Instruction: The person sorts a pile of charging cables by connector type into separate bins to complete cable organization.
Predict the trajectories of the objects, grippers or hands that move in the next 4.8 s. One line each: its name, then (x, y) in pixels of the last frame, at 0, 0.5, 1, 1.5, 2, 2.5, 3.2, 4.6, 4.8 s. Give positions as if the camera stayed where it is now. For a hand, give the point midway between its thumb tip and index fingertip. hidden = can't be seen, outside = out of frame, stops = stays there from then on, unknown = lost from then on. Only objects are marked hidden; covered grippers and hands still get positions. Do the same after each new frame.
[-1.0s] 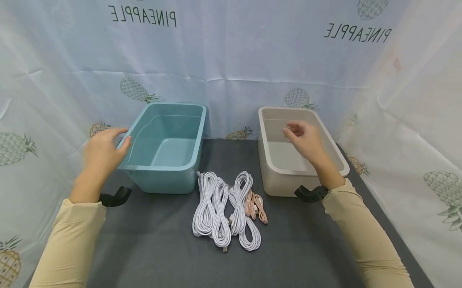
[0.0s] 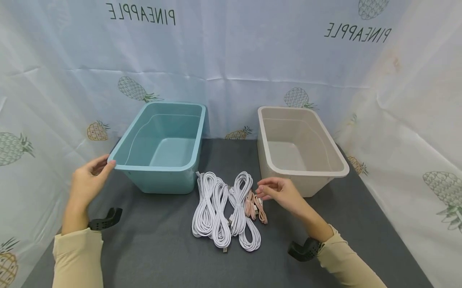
coiled white charging cable: (239, 202) (239, 202) (239, 202) (239, 202) (240, 203) (240, 200) (230, 187) (188, 132) (181, 128)
right hand: (259, 189) (249, 223) (243, 227) (238, 231) (242, 230) (245, 229) (238, 218) (192, 156) (183, 151)

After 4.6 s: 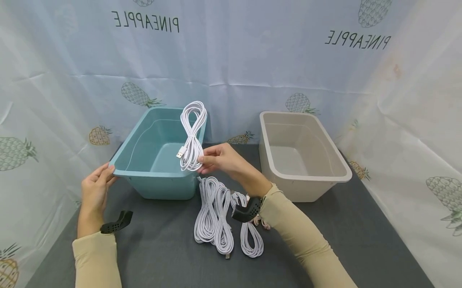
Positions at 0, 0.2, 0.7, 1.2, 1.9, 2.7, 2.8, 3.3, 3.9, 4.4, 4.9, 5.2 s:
coiled white charging cable: (192, 137) (185, 133) (169, 124) (187, 158) stops
coiled white charging cable: (222, 221) (222, 221) (222, 221) (222, 221) (222, 221) (222, 221) (222, 221) (222, 221) (222, 221) (223, 221) (227, 217) (231, 214)
right hand: (195, 161) (186, 155) (168, 139) (177, 142) (195, 164) (218, 209) (220, 214) (225, 223) (222, 227) (221, 227) (226, 222) (229, 219)

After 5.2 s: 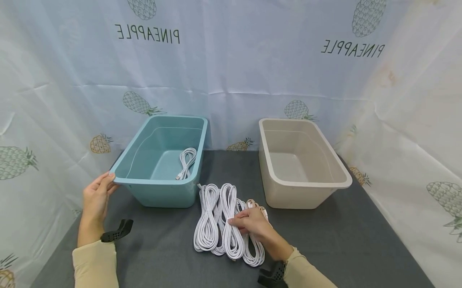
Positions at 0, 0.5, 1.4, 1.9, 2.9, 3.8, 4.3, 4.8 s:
coiled white charging cable: (230, 221) (233, 216) (224, 192) (214, 178) (191, 152) (173, 137) (177, 166) (177, 166)
right hand: (229, 225) (232, 219) (223, 196) (212, 180) (190, 152) (174, 136) (177, 140) (182, 151)

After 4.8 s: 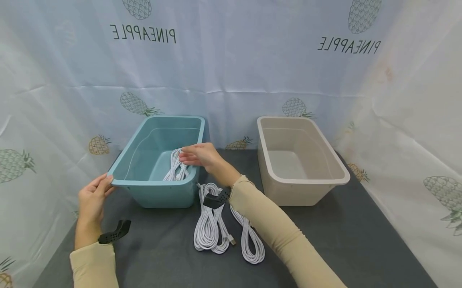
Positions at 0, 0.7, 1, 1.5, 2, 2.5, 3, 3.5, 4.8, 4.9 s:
coiled white charging cable: (207, 217) (207, 217) (207, 217) (207, 217) (207, 217) (207, 217) (208, 217) (208, 217) (219, 208) (219, 207)
right hand: (180, 151) (191, 171) (194, 180) (203, 200) (208, 213) (211, 214) (210, 216) (209, 218) (220, 209) (220, 207)

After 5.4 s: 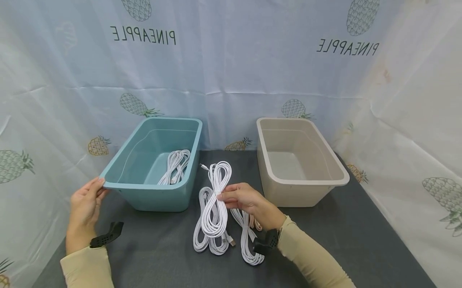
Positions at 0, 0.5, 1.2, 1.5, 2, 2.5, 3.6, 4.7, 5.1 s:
coiled white charging cable: (216, 198) (211, 186) (189, 162) (178, 154) (165, 146) (159, 169) stops
right hand: (218, 198) (213, 183) (190, 161) (178, 153) (164, 141) (162, 147) (179, 164) (201, 197) (209, 210)

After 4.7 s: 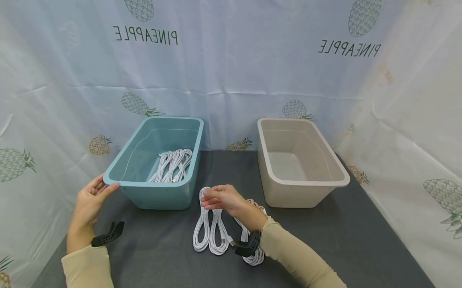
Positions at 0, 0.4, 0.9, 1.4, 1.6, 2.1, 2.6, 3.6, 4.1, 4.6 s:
coiled white charging cable: (217, 221) (217, 221) (217, 221) (217, 221) (217, 221) (217, 220) (220, 222) (225, 200) (222, 188) (213, 175)
right hand: (202, 196) (210, 209) (219, 218) (219, 223) (218, 224) (219, 226) (222, 225) (228, 203) (226, 190) (215, 177)

